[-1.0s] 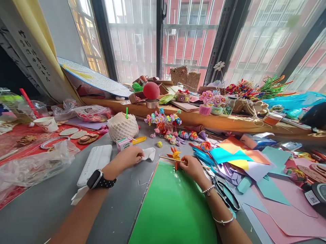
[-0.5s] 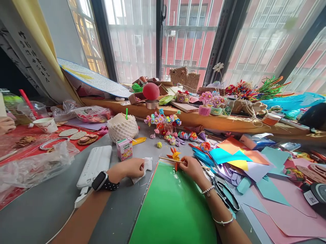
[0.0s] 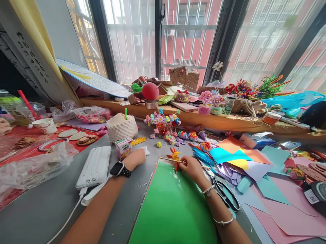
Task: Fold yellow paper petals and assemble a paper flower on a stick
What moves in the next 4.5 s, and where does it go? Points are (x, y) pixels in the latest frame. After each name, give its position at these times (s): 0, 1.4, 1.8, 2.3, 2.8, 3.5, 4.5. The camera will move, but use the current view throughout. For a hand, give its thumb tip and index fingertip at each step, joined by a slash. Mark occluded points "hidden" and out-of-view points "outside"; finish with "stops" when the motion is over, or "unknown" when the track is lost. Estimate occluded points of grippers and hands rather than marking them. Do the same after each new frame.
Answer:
thin wooden stick: (171, 160) (169, 157) (167, 161) (166, 163) (173, 157) (181, 147) (176, 156)
yellow and orange paper flower: (175, 157) (174, 152) (172, 153) (172, 154) (177, 148) (180, 149) (175, 161)
right hand: (181, 164)/(181, 165) (178, 161)/(180, 162) (175, 163)/(177, 162) (179, 164)/(178, 165) (182, 160)/(181, 161) (180, 153)/(179, 155) (179, 157)/(178, 150)

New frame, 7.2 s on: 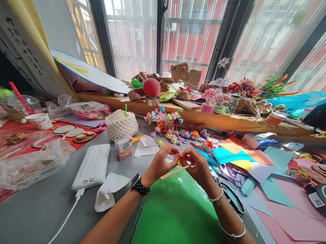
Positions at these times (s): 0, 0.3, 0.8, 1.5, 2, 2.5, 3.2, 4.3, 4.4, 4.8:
thin wooden stick: (175, 172) (175, 177) (195, 149) (187, 146) (182, 147) (177, 151) (173, 153) (169, 158) (166, 162) (167, 163)
yellow and orange paper flower: (181, 160) (181, 160) (181, 169) (180, 174) stops
left hand: (179, 157)/(179, 154) (178, 158)/(180, 156) (182, 162)/(181, 157) (181, 164)/(179, 161) (181, 166)/(178, 161) (179, 164)/(177, 161) (182, 163)/(179, 161) (181, 162)/(176, 161) (181, 161)/(176, 159) (179, 159)/(178, 157)
right hand: (183, 159)/(183, 159) (182, 159)/(182, 159) (183, 160)/(185, 159) (180, 163)/(183, 162) (180, 165)/(184, 163) (181, 164)/(184, 164) (183, 164)/(185, 165) (183, 164)/(182, 164) stops

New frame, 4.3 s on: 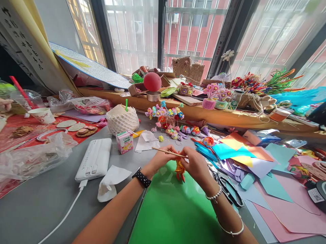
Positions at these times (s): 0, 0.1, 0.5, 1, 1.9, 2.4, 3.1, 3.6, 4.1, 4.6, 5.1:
thin wooden stick: (170, 152) (167, 157) (167, 158) (170, 155) (168, 164) (170, 155) (175, 148) (177, 145) (178, 143) stops
yellow and orange paper flower: (180, 168) (180, 167) (181, 166) (179, 166) (182, 170) (185, 166) (181, 147) (182, 145) (183, 146) (182, 147) (181, 148)
left hand: (181, 157)/(176, 155) (181, 155)/(177, 154) (180, 154)/(178, 152) (180, 154)/(178, 152) (175, 158)/(180, 157) (179, 155)/(181, 154) (177, 150)/(179, 147) (178, 151)/(181, 146) (181, 150)/(180, 142) (180, 150)/(180, 143) (181, 149)/(178, 143)
right hand: (183, 158)/(182, 158) (184, 158)/(182, 158) (185, 157)/(182, 157) (185, 158)/(182, 158) (184, 160)/(180, 161) (184, 155)/(181, 155) (181, 152)/(181, 154) (181, 152)/(181, 152) (183, 151)/(182, 152) stops

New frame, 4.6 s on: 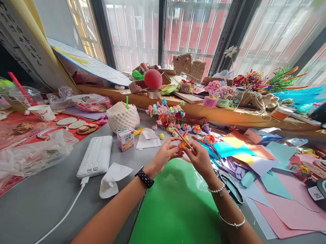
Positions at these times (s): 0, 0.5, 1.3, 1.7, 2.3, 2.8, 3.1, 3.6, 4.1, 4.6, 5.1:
thin wooden stick: (184, 140) (182, 140) (183, 141) (183, 142) (184, 141) (187, 140) (188, 139) (188, 139) (189, 139) (190, 135) (191, 133)
left hand: (182, 147)/(181, 140) (182, 147)/(179, 141) (183, 150)/(181, 142) (183, 151)/(183, 144) (184, 152)/(181, 148) stops

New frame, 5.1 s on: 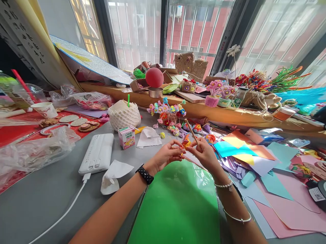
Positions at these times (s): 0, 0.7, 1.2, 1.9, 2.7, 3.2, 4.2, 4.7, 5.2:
thin wooden stick: (192, 132) (195, 133) (194, 136) (173, 157) (176, 155) (177, 154) (181, 162) (178, 163) (182, 160)
yellow and orange paper flower: (186, 143) (187, 143) (188, 143) (187, 141) (185, 140) (182, 137) (181, 137) (183, 139) (183, 139)
left hand: (185, 151)/(181, 147) (186, 149)/(181, 146) (185, 149)/(181, 146) (184, 149)/(182, 134) (183, 148)/(179, 144) (180, 144)/(177, 140) (177, 144)/(177, 138) (179, 145)/(173, 134) (182, 146)/(175, 135)
right hand: (187, 147)/(189, 148) (189, 146)/(190, 146) (190, 146)/(191, 146) (189, 148)/(187, 148) (187, 147)/(186, 147) (184, 150)/(186, 143) (189, 148)/(184, 144) (186, 150)/(184, 147) (187, 148)/(185, 148)

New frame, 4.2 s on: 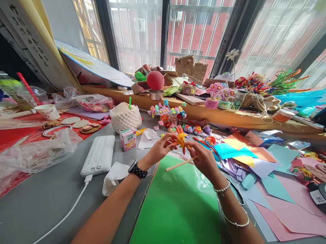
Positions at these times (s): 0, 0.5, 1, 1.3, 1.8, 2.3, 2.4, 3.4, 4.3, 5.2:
thin wooden stick: (181, 164) (179, 165) (182, 162) (198, 152) (206, 145) (208, 151) (212, 151) (216, 142) (200, 144) (215, 144)
yellow and orange paper flower: (181, 139) (184, 141) (183, 141) (184, 141) (183, 141) (186, 144) (187, 144) (187, 144) (184, 142) (187, 147)
left hand: (177, 146)/(177, 140) (180, 147)/(174, 136) (182, 148)/(176, 137) (186, 153)/(181, 142) (185, 151)/(181, 144) (186, 153)/(185, 147) (186, 154)/(185, 145) (184, 153)/(186, 143) (184, 152)/(185, 145) (185, 156)/(188, 147)
right hand: (190, 150)/(184, 146) (187, 152)/(184, 149) (187, 149)/(186, 150) (188, 149)/(189, 149) (188, 149)/(189, 150) (188, 149)/(191, 152) (189, 149)/(191, 152) (190, 148)/(192, 150) (185, 151)/(188, 148) (189, 150)/(192, 151)

